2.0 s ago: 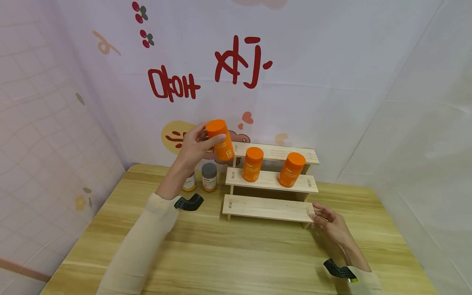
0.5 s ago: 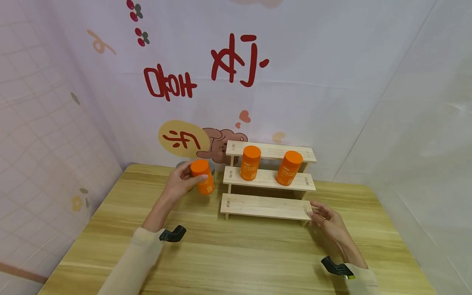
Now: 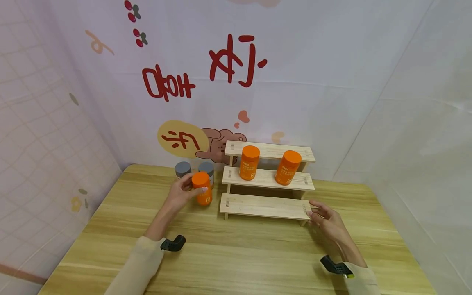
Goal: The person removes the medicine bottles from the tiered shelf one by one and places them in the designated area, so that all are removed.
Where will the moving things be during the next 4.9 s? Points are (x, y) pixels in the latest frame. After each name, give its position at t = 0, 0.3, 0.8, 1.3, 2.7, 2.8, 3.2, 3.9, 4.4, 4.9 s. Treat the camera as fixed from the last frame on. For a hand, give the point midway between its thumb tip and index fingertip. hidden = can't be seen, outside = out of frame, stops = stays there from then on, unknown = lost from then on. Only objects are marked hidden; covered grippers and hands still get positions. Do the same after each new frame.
orange medicine bottle: (249, 163) (249, 163) (249, 163) (249, 163) (249, 163) (249, 163) (249, 163) (250, 163) (248, 164) (239, 165)
left hand: (202, 182) (204, 187) (204, 189) (204, 180) (230, 162) (233, 162) (244, 161) (251, 159) (249, 159) (240, 161)

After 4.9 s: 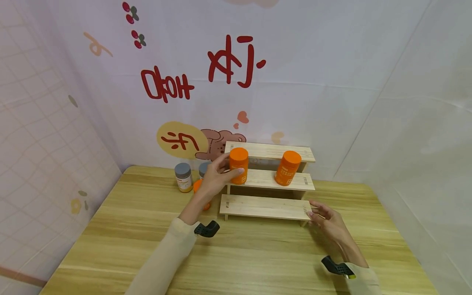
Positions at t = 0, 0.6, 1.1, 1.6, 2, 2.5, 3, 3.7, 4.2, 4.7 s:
orange medicine bottle: (238, 166) (222, 166) (206, 167) (190, 171) (181, 175) (175, 183) (176, 190) (178, 195) stops
left hand: (240, 162) (222, 162) (205, 162) (188, 167) (178, 171) (173, 179) (173, 188) (176, 193) (171, 187) (170, 179)

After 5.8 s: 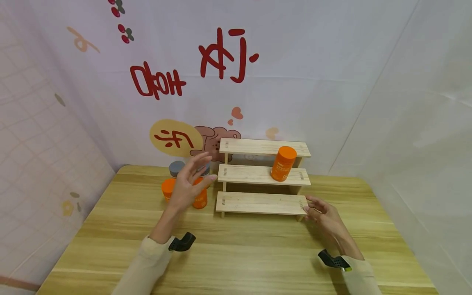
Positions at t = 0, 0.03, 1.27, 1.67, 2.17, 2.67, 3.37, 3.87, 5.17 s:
orange medicine bottle: (284, 164) (284, 164) (284, 164) (284, 164) (284, 164) (284, 163) (284, 164) (282, 167) (250, 180)
left hand: (210, 166) (211, 166) (250, 164) (260, 163) (273, 161) (285, 159) (286, 161) (285, 164) (251, 179)

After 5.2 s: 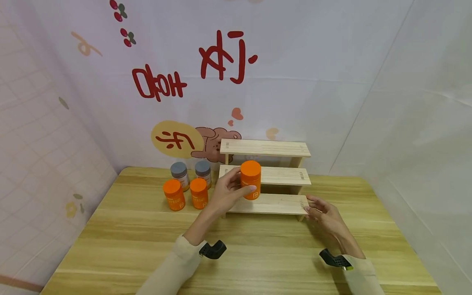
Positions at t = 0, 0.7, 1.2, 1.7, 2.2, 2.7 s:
orange medicine bottle: (251, 179) (229, 185) (212, 189) (203, 196) (197, 209) (195, 213)
left hand: (252, 178) (229, 184) (210, 187) (201, 195) (196, 207) (194, 213)

